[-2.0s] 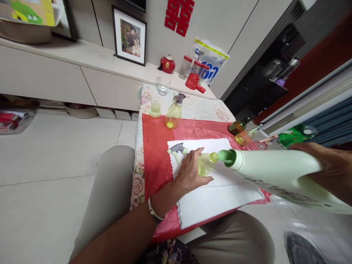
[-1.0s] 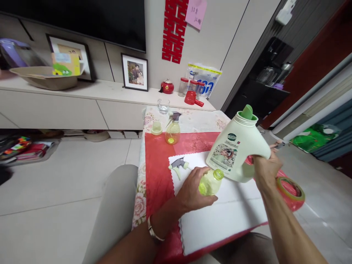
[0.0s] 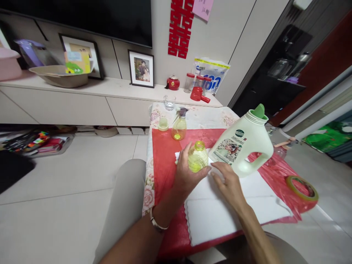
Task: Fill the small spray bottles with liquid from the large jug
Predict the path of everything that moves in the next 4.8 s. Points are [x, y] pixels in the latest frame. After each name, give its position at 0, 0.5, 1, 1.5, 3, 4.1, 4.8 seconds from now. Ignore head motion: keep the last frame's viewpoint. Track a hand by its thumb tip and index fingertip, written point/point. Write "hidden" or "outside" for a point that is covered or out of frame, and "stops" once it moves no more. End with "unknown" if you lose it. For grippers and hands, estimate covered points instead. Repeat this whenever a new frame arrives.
small yellow spray bottle body: [197, 158] [191, 157] [195, 157] [212, 172] [214, 174] stops
grey and pale green trigger spray head: [196, 159] [209, 159] [225, 158] [310, 141] [228, 154] [227, 156] [228, 158]
left hand: [206, 166]/[192, 143] [199, 158]/[185, 142] [202, 163]/[189, 145] [217, 186]/[212, 159] [219, 189]/[214, 161] [220, 182]/[218, 159] [218, 182]/[217, 159]
right hand: [214, 172]/[211, 165] [192, 164]/[192, 164] [227, 165]/[227, 160] [294, 161]/[300, 173] [225, 167]/[229, 155] [223, 170]/[227, 159] [222, 169]/[222, 160]

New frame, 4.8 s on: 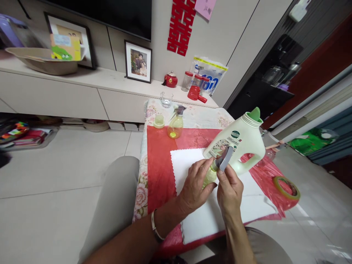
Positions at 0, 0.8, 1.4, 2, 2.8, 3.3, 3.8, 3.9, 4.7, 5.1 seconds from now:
right hand: [217, 169]/[217, 160] [215, 168]/[216, 163] [212, 168]/[216, 162] [212, 168]/[215, 161] [215, 169]/[215, 160] [213, 168]/[215, 164] [213, 168]/[214, 163] [213, 168]/[214, 164] [214, 165]/[214, 167] [215, 165]/[215, 170]

